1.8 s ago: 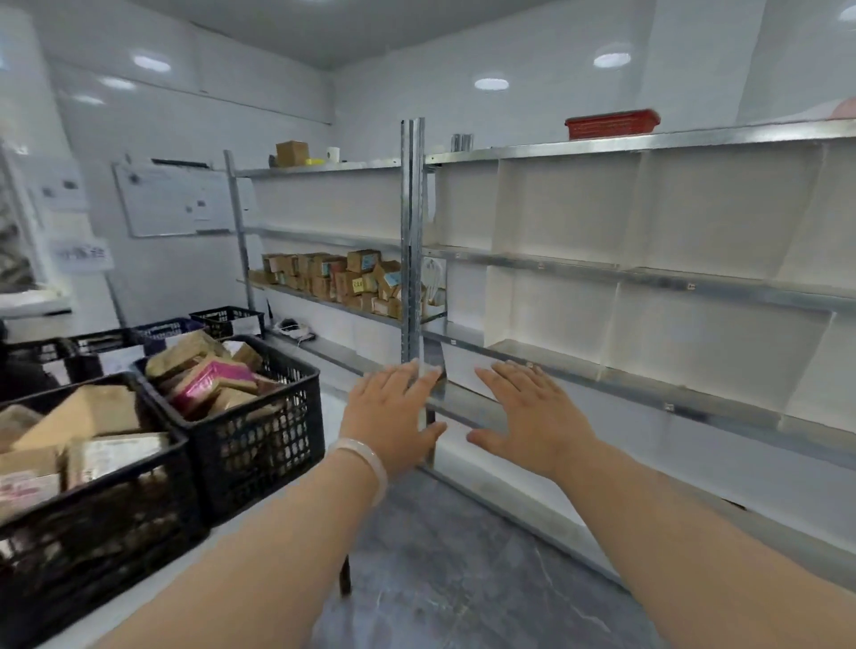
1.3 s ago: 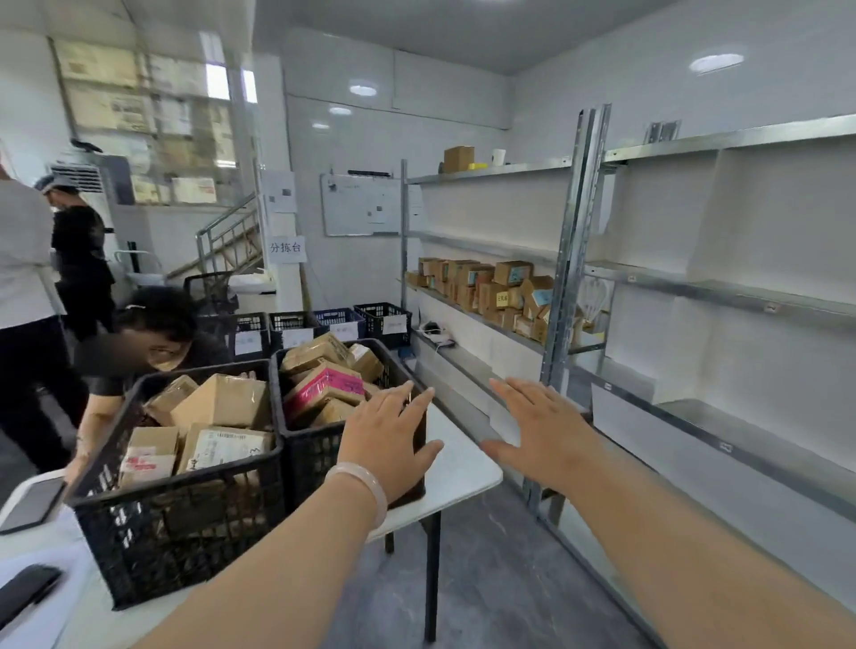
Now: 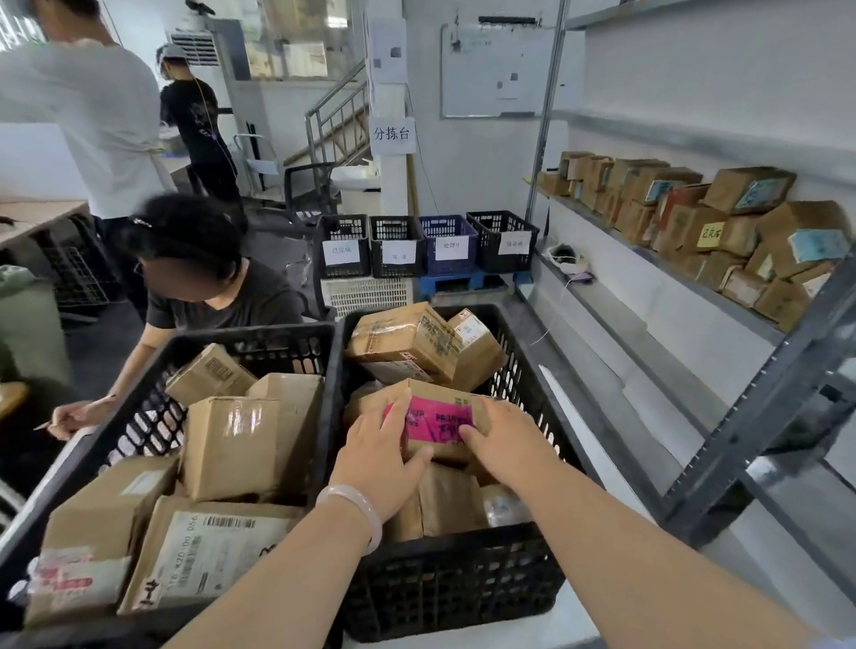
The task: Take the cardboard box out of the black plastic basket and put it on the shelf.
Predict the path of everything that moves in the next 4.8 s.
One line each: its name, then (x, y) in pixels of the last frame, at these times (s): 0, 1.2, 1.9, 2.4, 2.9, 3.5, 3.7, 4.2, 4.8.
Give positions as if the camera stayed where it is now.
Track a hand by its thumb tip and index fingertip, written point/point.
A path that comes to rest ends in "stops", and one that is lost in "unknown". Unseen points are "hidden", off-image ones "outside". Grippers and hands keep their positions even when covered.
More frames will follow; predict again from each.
cardboard box with pink tape: (425, 419) (417, 334) (441, 342) (433, 338) (432, 352) (442, 390) (442, 379) (737, 426) hidden
left hand: (430, 442)/(407, 383) (428, 351)/(354, 332) (402, 355)/(425, 352) (431, 363)/(386, 340) (409, 357)/(329, 347) (426, 396)/(405, 332) (432, 373)/(405, 330) (679, 450)/(658, 342) outside
right hand: (455, 428)/(467, 408) (454, 385)/(463, 332) (482, 345)/(460, 355) (463, 364)/(493, 322) (473, 355)/(516, 310) (477, 308)/(486, 263) (497, 334)/(532, 283) (747, 445)/(827, 395) unknown

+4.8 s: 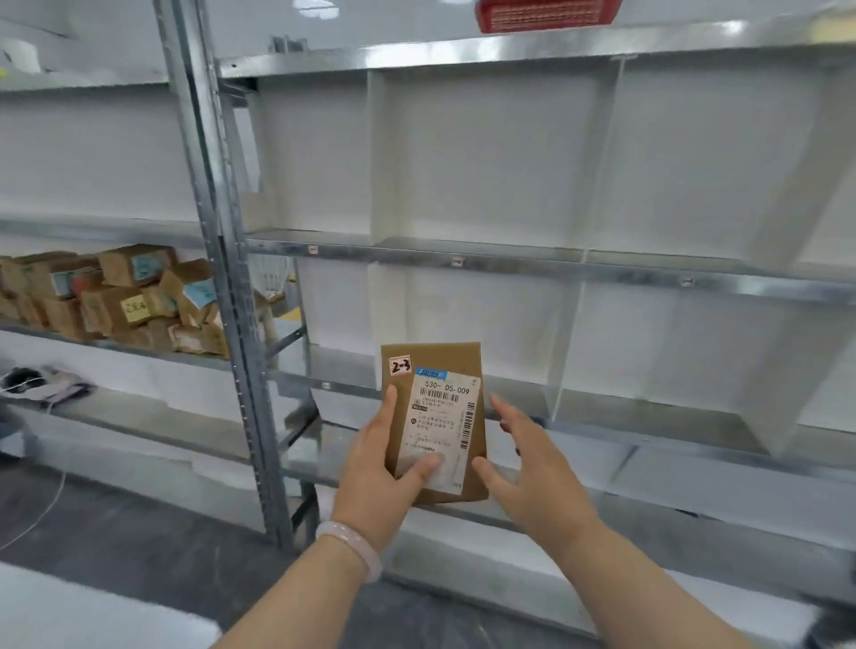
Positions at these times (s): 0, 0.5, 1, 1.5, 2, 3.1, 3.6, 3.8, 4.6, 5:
cardboard box with pink tape: (433, 420) (614, 383) (616, 352) (620, 351) (612, 364) stops
left hand: (437, 453)/(395, 385) (596, 422)/(570, 362) (612, 392)/(595, 348) (610, 391)/(592, 351) (599, 408)/(568, 376) (542, 419)/(517, 395) (328, 522)/(280, 496) outside/(75, 633) outside outside
right hand: (469, 458)/(489, 392) (637, 450)/(653, 396) (632, 411)/(645, 377) (632, 407)/(641, 377) (633, 420)/(635, 393) (561, 418)/(549, 385) (356, 526)/(324, 467) outside/(140, 571) outside outside

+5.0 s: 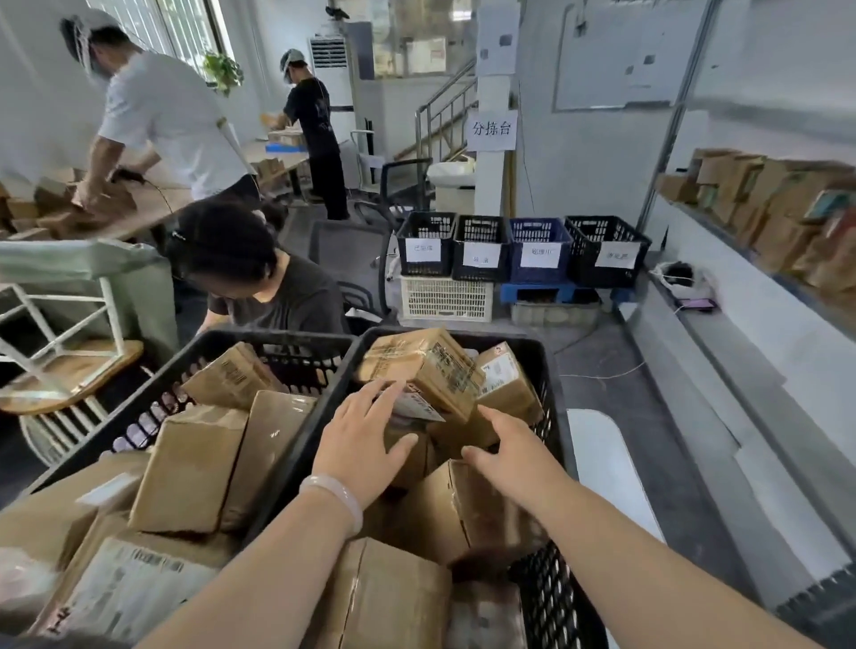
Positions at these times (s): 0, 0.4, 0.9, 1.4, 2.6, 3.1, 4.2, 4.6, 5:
cardboard box with EMS tape: (421, 372) (420, 365) (439, 346) (553, 396) hidden hidden hidden hidden hidden
left hand: (413, 429)/(398, 373) (404, 404)/(397, 348) (419, 341)/(403, 292) (537, 433)/(530, 346) unknown
right hand: (462, 445)/(475, 399) (447, 411)/(463, 392) (445, 359)/(498, 299) (570, 400)/(647, 360) unknown

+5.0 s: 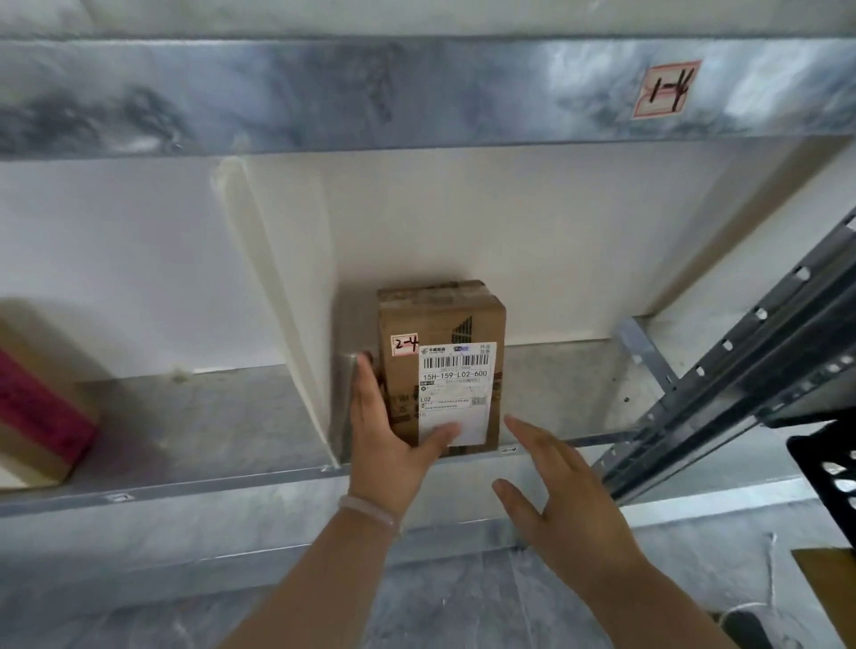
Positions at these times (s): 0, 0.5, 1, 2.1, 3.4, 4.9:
left hand: (460, 420)/(358, 348) (446, 437)/(392, 382) (438, 497)/(372, 428) unknown
right hand: (494, 481)/(506, 413) (496, 477)/(506, 413) (480, 539)/(486, 464) unknown

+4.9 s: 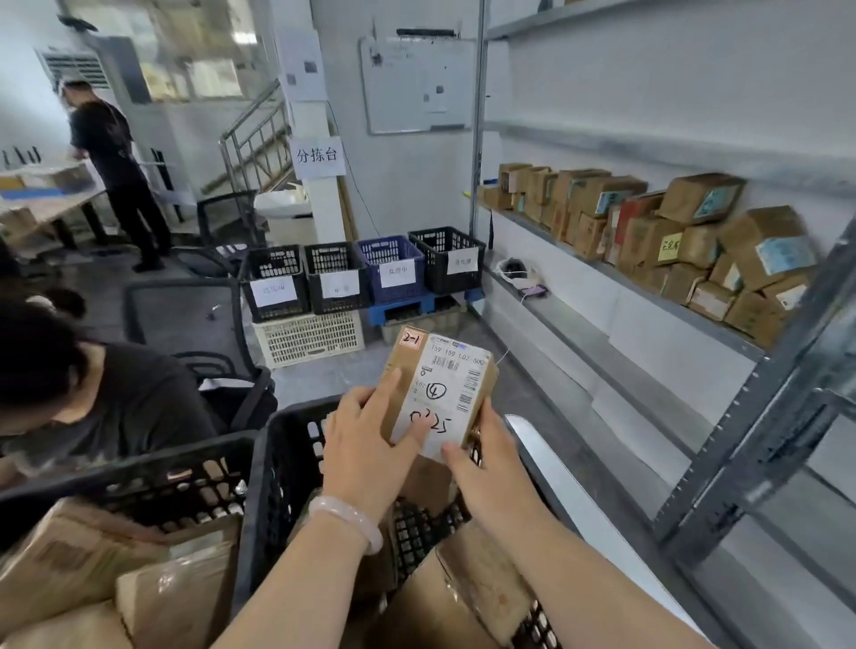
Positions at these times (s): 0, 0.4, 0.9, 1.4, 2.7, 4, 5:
cardboard box marked 0325: (435, 412) (722, 426) outside outside outside outside hidden
left hand: (423, 413)/(394, 362) (710, 455)/(698, 363) outside outside outside outside (799, 504)/(720, 463)
right hand: (445, 439)/(460, 390) (743, 460)/(796, 384) outside outside outside outside (844, 518)/(795, 445)

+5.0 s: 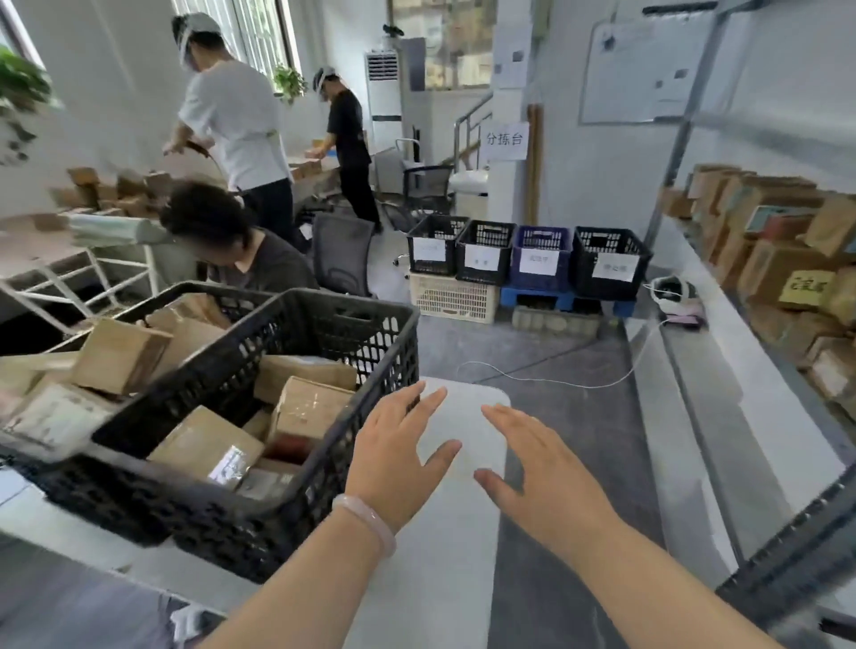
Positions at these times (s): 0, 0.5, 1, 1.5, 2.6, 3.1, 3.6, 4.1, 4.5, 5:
cardboard box with red print: (310, 418) (310, 418) (303, 407) (261, 350) (258, 319) (236, 293) (256, 294) (265, 347) (262, 354) (394, 305)
left hand: (456, 439)/(440, 394) (301, 414)/(303, 370) (286, 418)/(306, 371) (230, 320)/(239, 294) (235, 300)/(245, 285) (240, 312)/(210, 270) (236, 309)/(210, 288) (252, 330)/(240, 270) (255, 344)/(263, 300) (381, 298)/(368, 233)
right hand: (476, 464)/(482, 397) (311, 405)/(327, 358) (300, 394)/(321, 356) (272, 349)/(314, 309) (263, 316)/(304, 291) (248, 330)/(238, 300) (262, 312)/(310, 326) (284, 326)/(314, 289) (291, 311)/(318, 274) (403, 331)/(442, 281)

